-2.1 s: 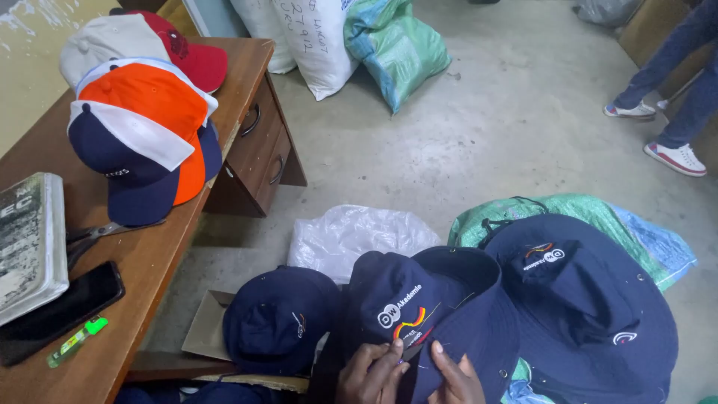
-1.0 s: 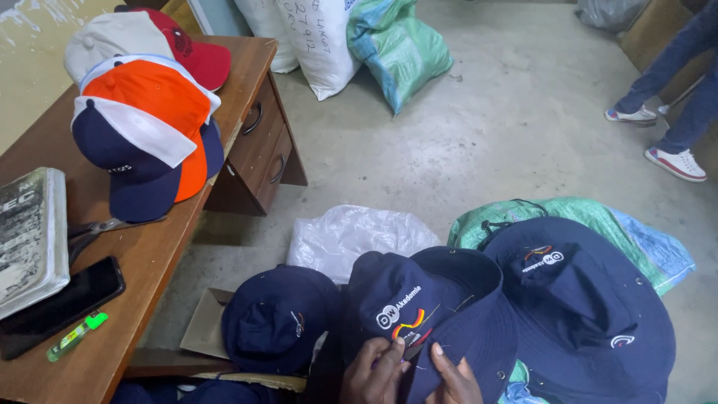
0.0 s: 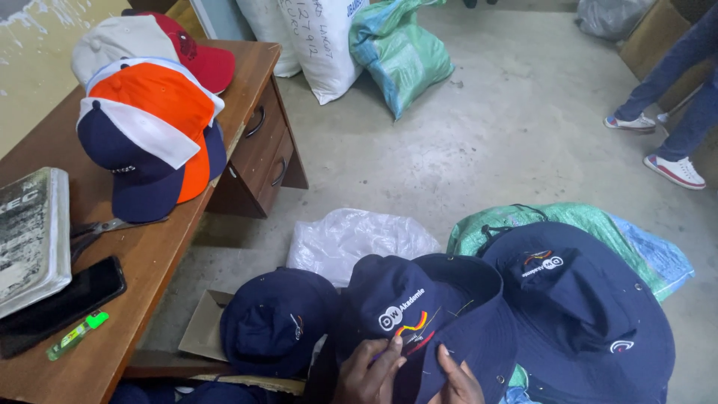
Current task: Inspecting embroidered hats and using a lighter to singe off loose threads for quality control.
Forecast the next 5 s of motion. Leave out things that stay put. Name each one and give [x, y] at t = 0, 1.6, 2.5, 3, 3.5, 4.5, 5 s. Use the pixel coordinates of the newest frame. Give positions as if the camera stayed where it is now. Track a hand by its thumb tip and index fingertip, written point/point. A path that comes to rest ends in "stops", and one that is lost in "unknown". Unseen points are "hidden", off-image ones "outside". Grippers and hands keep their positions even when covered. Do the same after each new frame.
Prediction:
navy embroidered bucket hat: [424, 322] [411, 308] [432, 318] stops
left hand: [401, 351]/[400, 340] [369, 382]/[379, 374] [400, 339]/[395, 292] [407, 344]/[412, 317] [403, 343]/[407, 330] [401, 344]/[404, 332] [398, 352]/[400, 330]
right hand: [441, 349]/[440, 345] [463, 381]/[439, 372] [481, 330]/[441, 313] [451, 347]/[472, 338] [449, 349]/[447, 341] [454, 372]/[455, 345] [439, 355]/[442, 332]

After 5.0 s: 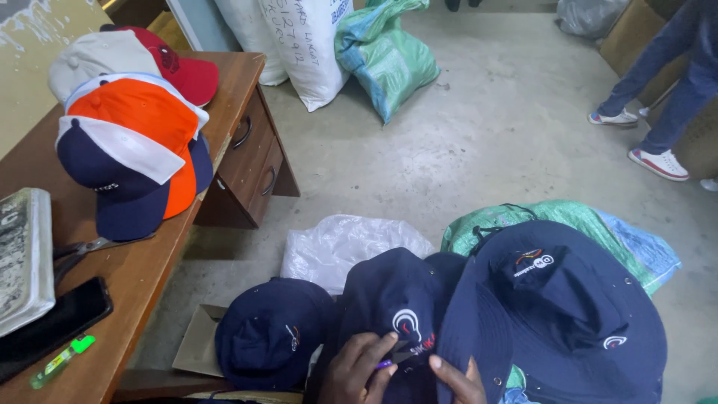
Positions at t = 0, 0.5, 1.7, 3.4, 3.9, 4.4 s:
purple thread snips: [393, 358] [389, 352] [376, 338] [59, 367] [75, 368] [75, 368]
green lighter: [63, 361] [63, 361] [63, 361] [63, 361] [57, 334] [376, 344]
left hand: [392, 361]/[393, 338] [393, 358]/[394, 332] [390, 362]/[396, 347] [85, 349]/[85, 336] [104, 328]/[109, 325] [381, 353]/[383, 346]
right hand: [434, 360]/[436, 336] [425, 352]/[429, 326] [413, 350]/[417, 336] unknown

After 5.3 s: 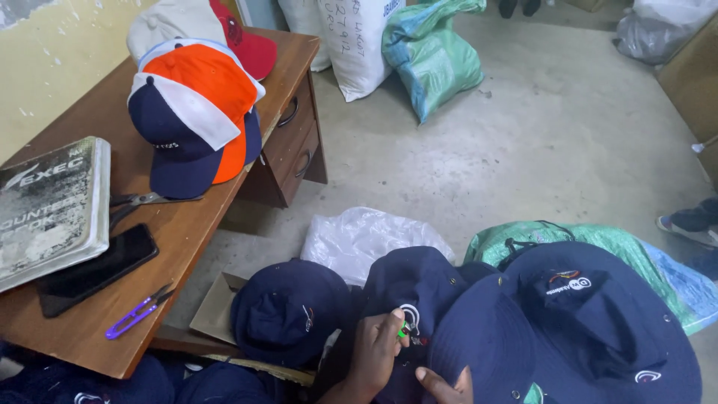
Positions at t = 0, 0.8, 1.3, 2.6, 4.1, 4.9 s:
navy embroidered bucket hat: [291, 311] [291, 311] [291, 311] [291, 311] [290, 310] [355, 276]
green lighter: [402, 332] [397, 328] hidden [354, 305] [259, 305] [301, 285]
left hand: [396, 310]/[404, 346] [393, 313]/[399, 341] [408, 328]/[403, 356] [378, 314]/[364, 276] [280, 287]/[261, 309] [310, 295]/[315, 287]
right hand: [416, 373]/[429, 345] [421, 371]/[432, 337] [423, 371]/[427, 343] [464, 377]/[469, 363] [435, 359]/[433, 360] [434, 335]/[445, 325]

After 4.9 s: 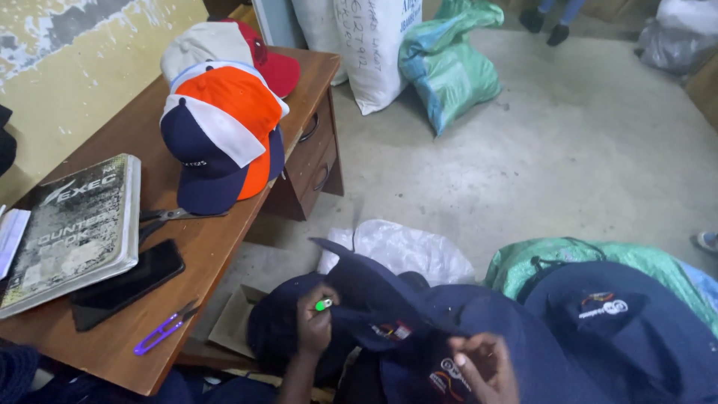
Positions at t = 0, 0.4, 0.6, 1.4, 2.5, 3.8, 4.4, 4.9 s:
navy embroidered bucket hat: [471, 350] [474, 352] [472, 359] [474, 362] [477, 323] [449, 342] [454, 350] [468, 351]
navy embroidered bucket hat: [376, 297] [369, 283] [318, 281] [317, 331] stops
purple thread snips: [165, 328] [165, 328] [165, 328] [165, 328] [165, 328] [184, 328] [301, 349] [425, 372]
green lighter: [322, 305] [320, 286] [267, 287] [446, 318] [408, 327] [175, 298] stops
left hand: [330, 316]/[335, 307] [331, 310]/[331, 293] [285, 297]/[279, 283] [456, 349]/[451, 311] [420, 341]/[403, 313] [188, 336]/[163, 324] [235, 324]/[244, 310] [435, 403]/[447, 370]
right hand: [458, 360]/[469, 350] [464, 362]/[474, 356] [489, 360]/[495, 359] [480, 376]/[483, 390] [493, 374]/[502, 340] [462, 395]/[465, 365] [472, 397]/[476, 361] [483, 393]/[481, 357]

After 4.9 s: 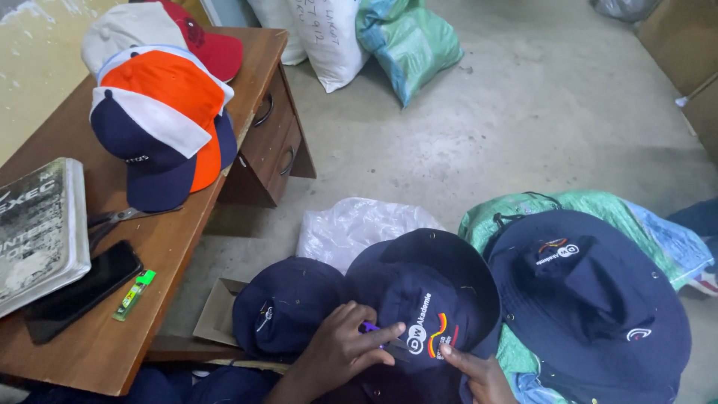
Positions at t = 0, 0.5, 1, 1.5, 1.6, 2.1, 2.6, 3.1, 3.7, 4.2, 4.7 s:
purple thread snips: [379, 332] [380, 335] [387, 345] stops
left hand: [393, 360]/[401, 327] [392, 358]/[399, 329] [400, 360]/[401, 331] [399, 351]/[398, 330] [400, 349]/[398, 328] [403, 352]/[400, 335] [400, 350]/[398, 331] [402, 349]/[399, 327] [404, 353]/[402, 329] [402, 347]/[400, 327] [405, 346]/[401, 331]
right hand: [440, 344]/[440, 313] [441, 346]/[445, 316] [443, 352]/[438, 328] [439, 348]/[446, 316] [438, 347]/[442, 316] [437, 348]/[449, 315] [437, 347]/[440, 319] [441, 350]/[442, 325] [437, 351]/[442, 322] [437, 353]/[439, 326] [433, 351]/[441, 317]

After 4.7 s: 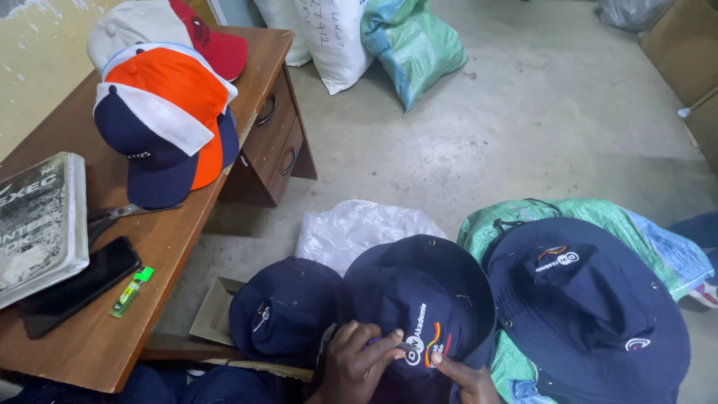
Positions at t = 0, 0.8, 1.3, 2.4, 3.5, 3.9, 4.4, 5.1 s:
right hand: [433, 353]/[441, 319] [436, 365]/[437, 335] [447, 373]/[437, 353] [436, 368]/[438, 343] [431, 367]/[441, 326] [436, 361]/[444, 323] [437, 364]/[442, 330] [437, 358]/[436, 333]

